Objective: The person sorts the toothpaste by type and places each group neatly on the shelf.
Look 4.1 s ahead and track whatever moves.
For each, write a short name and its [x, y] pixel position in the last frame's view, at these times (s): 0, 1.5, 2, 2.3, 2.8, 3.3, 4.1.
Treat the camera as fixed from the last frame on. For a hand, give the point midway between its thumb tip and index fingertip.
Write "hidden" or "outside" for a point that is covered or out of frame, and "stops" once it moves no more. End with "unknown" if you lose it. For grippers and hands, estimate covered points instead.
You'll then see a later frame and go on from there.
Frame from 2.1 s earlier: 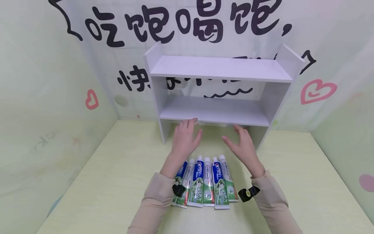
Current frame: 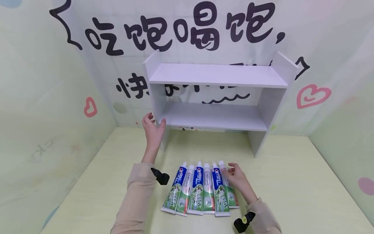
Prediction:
white and green toothpaste tube: [228, 186] [229, 186] [231, 184] [232, 180] [235, 177] [239, 168] [246, 155]
right hand: [219, 167] [220, 181] [223, 177] [224, 173] [226, 169] [229, 160] [235, 148]

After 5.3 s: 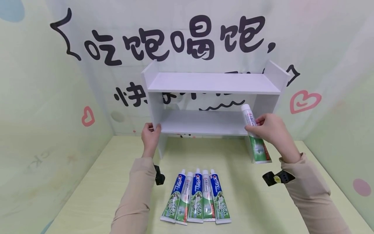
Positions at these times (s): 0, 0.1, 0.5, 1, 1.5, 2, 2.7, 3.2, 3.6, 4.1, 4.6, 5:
white and green toothpaste tube: [255, 134] [255, 132] [259, 126] [262, 115] [266, 102] [264, 90] [258, 79] [254, 80] [251, 80] [250, 81] [251, 81] [251, 88]
right hand: [244, 127] [245, 125] [247, 119] [251, 106] [254, 95] [251, 84] [246, 77] [244, 76] [242, 76] [240, 77] [241, 77] [239, 84]

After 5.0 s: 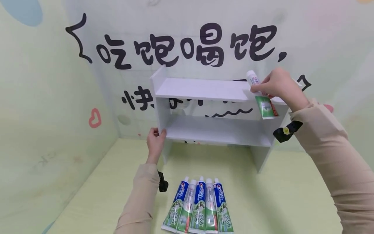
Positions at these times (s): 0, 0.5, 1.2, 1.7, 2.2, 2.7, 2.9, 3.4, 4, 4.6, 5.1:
white and green toothpaste tube: [261, 96] [262, 125] [257, 140] [252, 134] [249, 135] stops
right hand: [249, 91] [247, 118] [243, 132] [242, 129] [241, 129] [240, 126] [241, 126] [241, 127] [235, 132] [222, 157] [217, 176]

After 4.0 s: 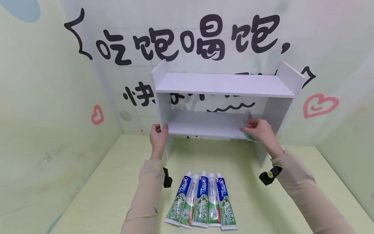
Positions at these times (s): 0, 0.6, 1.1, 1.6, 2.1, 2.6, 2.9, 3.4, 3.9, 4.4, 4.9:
blue and green Crest toothpaste tube: [225, 201] [225, 201] [225, 201] [225, 201] [224, 202] [224, 202] [226, 200] [228, 197] [231, 187] [238, 173] [249, 154]
right hand: [237, 127] [224, 152] [220, 171] [215, 185] [215, 190] [215, 191] [217, 189] [220, 185] [223, 176] [230, 162] [240, 142]

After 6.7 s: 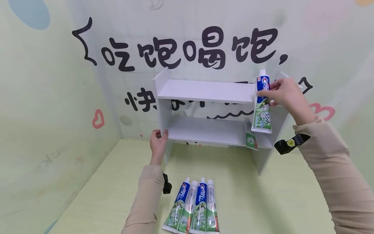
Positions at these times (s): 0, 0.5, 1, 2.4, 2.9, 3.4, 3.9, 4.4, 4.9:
blue and green Crest toothpaste tube: [262, 102] [264, 93] [264, 87] [261, 91] stops
right hand: [254, 92] [255, 85] [256, 79] [252, 86] [253, 83] [243, 89] [229, 107] [217, 142] [209, 164]

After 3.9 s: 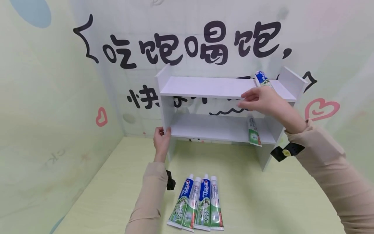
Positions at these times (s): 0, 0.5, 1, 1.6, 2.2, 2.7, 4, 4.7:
white and green toothpaste tube: [216, 203] [216, 203] [216, 203] [216, 203] [215, 204] [215, 202] [217, 191] [221, 164]
right hand: [232, 102] [221, 139] [213, 161] [213, 184] [209, 191] [208, 192] [209, 180] [215, 154]

